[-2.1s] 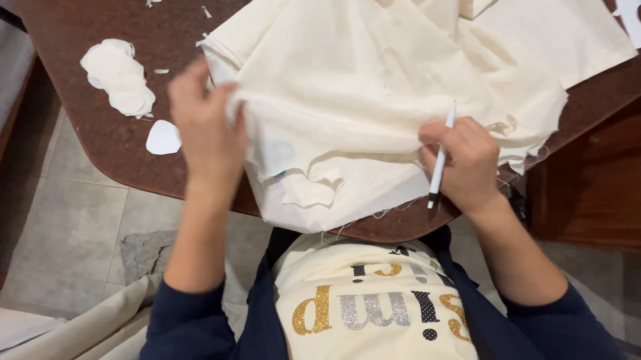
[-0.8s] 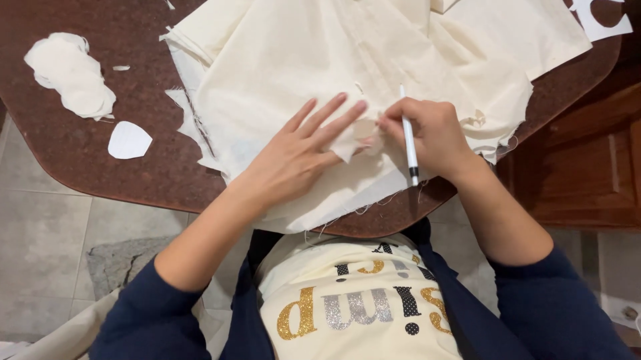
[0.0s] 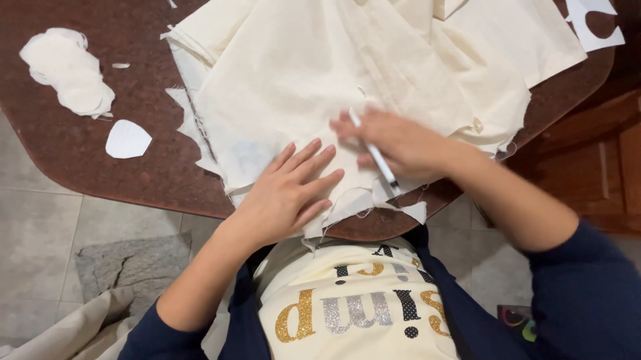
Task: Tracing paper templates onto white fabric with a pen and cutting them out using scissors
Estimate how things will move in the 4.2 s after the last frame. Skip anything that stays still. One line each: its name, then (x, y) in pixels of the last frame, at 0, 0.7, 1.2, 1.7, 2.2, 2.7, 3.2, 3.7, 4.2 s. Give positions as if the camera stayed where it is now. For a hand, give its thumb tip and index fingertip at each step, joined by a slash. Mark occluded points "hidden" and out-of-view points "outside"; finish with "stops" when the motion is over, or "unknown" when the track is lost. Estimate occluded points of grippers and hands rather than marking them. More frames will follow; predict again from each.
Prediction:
cream fabric sheet: (351, 95) (335, 95) (341, 105) stops
white pen with black clip: (374, 152) (379, 155) (402, 152) (370, 146) (371, 151) (365, 137) (383, 140) (382, 134) (386, 130)
petal-shaped paper template: (128, 140) (127, 135) (293, 172) (331, 170) (332, 173) (336, 168) stops
left hand: (331, 204)/(344, 175) (145, 147)/(111, 131) (284, 181)/(289, 163) (271, 181)/(288, 173) (317, 187)/(329, 184) (327, 197)/(338, 189) (326, 204)/(348, 182) stops
right hand: (352, 162)/(338, 136) (365, 165)/(351, 137) (353, 148)/(346, 139) (333, 155)/(339, 141) (340, 157)/(342, 147) (340, 137)/(342, 106) (354, 172)/(354, 171) (354, 162)/(354, 163) (355, 155)/(356, 156)

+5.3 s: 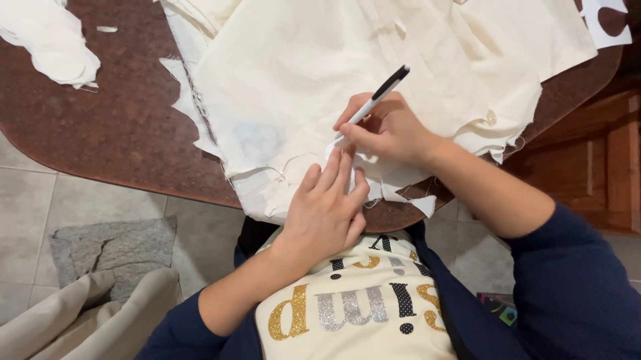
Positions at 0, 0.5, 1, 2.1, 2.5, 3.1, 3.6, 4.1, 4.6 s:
white pen with black clip: (371, 103) (367, 106) (382, 104) (402, 108) (406, 113) (363, 112) (361, 114) (374, 107) (367, 128)
left hand: (359, 207)/(362, 174) (377, 211)/(361, 173) (378, 209)/(365, 162) (378, 209)/(365, 163) (378, 209)/(365, 163) (377, 212)/(361, 174) (377, 210)/(358, 175) (379, 209)/(360, 174) (318, 189)/(327, 154)
right hand: (341, 126)/(335, 124) (338, 129)/(334, 130) (347, 130)/(345, 123) (366, 130)/(364, 125) (370, 133)/(369, 129) (334, 143)/(331, 141) (334, 137)/(330, 138) (343, 128)/(342, 127) (339, 154)/(337, 153)

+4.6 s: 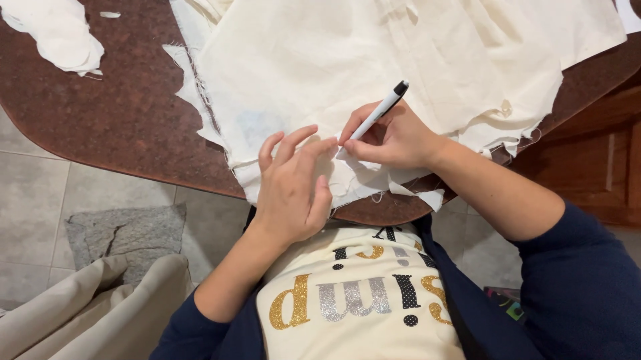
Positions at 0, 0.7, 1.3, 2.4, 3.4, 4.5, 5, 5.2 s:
cream fabric sheet: (371, 78) (371, 78) (371, 78) (385, 71) (400, 59) (419, 68) (426, 72) (417, 70)
white pen with black clip: (374, 118) (377, 124) (400, 130) hidden (119, 100) stops
petal-shaped paper template: (342, 152) (345, 145) (351, 146) (119, 106) (124, 100) stops
blue-handled scissors: hidden hidden hidden hidden (248, 123) (322, 89) outside outside
left hand: (322, 181)/(333, 144) (323, 176)/(341, 162) (333, 187)/(344, 163) (98, 130)/(116, 118) (203, 144)/(217, 139) (296, 104)/(303, 76) (353, 182)/(347, 139) (319, 145)/(311, 118)
right hand: (345, 145)/(343, 144) (350, 154)/(352, 155) (368, 154)/(367, 156) (226, 136)/(266, 131) (275, 93)/(279, 92) (299, 97)/(316, 81) (327, 9)/(341, 32) (326, 9)/(345, 33)

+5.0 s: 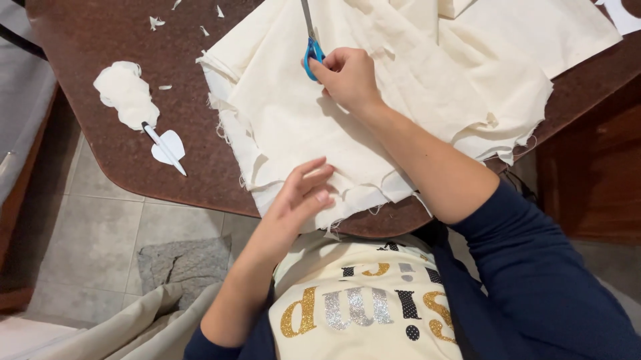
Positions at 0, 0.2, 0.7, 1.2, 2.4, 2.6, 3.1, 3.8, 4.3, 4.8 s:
cream fabric sheet: (381, 100) (382, 99) (383, 86) (367, 82) (362, 90) stops
blue-handled scissors: (311, 42) (313, 41) (332, 12) (416, 184) (399, 189) (397, 189) (397, 191) (398, 191) stops
left hand: (325, 195)/(326, 161) (301, 168)/(299, 147) (359, 150)/(358, 138) (372, 144)/(363, 101) (384, 159)/(357, 109) (385, 159)/(358, 109) (381, 157)/(352, 108) (383, 161)/(358, 108) (385, 163)/(362, 110) (390, 167)/(368, 113)
right hand: (309, 62)/(322, 77) (307, 62)/(325, 78) (324, 35)/(340, 48) (402, 220)/(405, 208) (398, 208)/(395, 221) (395, 209)/(394, 222) (393, 214)/(397, 230) (396, 216)/(400, 229) stops

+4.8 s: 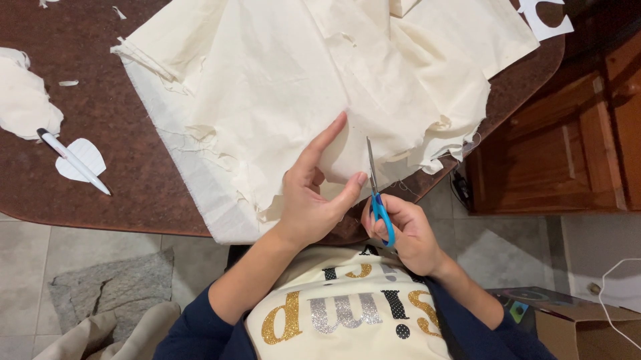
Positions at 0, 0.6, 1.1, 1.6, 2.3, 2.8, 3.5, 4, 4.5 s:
cream fabric sheet: (333, 92) (331, 92) (329, 94) (326, 94) (324, 94) (324, 95) (324, 96) (320, 97) (319, 98)
blue-handled scissors: (376, 193) (376, 193) (374, 189) (374, 190) (369, 189) (366, 189) (365, 188) (358, 183) (362, 178)
left hand: (364, 174)/(339, 116) (360, 175)/(339, 119) (358, 172)/(334, 119) (355, 174)/(332, 120) (345, 179)/(326, 119) (340, 181)/(322, 118) (333, 170)/(321, 118) (328, 173)/(307, 113) (325, 175)/(314, 106)
right hand: (374, 219)/(373, 231) (374, 221)/(375, 232) (373, 214)/(369, 221) (373, 216)/(374, 226) (369, 218)/(371, 225) (366, 218)/(368, 224) (365, 216)/(369, 221) (359, 210)/(362, 214) (373, 205)/(370, 209)

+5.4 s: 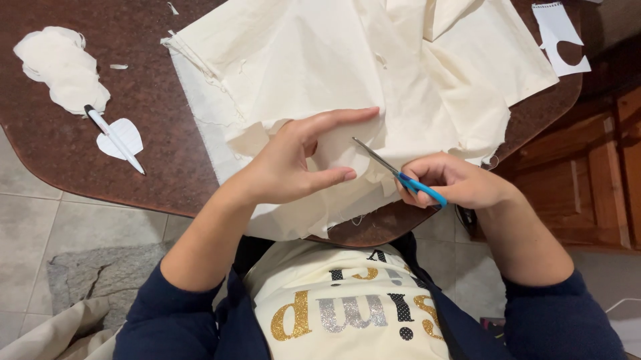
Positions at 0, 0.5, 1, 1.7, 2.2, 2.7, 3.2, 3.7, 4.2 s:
cream fabric sheet: (364, 96) (363, 98) (363, 100) (361, 99) (359, 100) (359, 100) (361, 102) (362, 105) (349, 102)
blue-handled scissors: (399, 175) (399, 173) (395, 173) (397, 172) (385, 174) (385, 175) (386, 175) (387, 176) (380, 178)
left hand: (355, 171)/(373, 107) (348, 174)/(376, 113) (351, 178)/(383, 117) (355, 171)/(373, 125) (351, 162)/(363, 128) (354, 166)/(369, 130) (354, 175)/(373, 143) (350, 180)/(375, 147) (342, 173)/(359, 140)
right hand: (413, 201)/(420, 207) (413, 200)/(422, 201) (408, 199)/(417, 200) (410, 199)/(419, 201) (399, 198)/(408, 198) (399, 199)/(409, 201) (400, 199)/(408, 198) (406, 198)/(417, 198) (398, 203)/(396, 202)

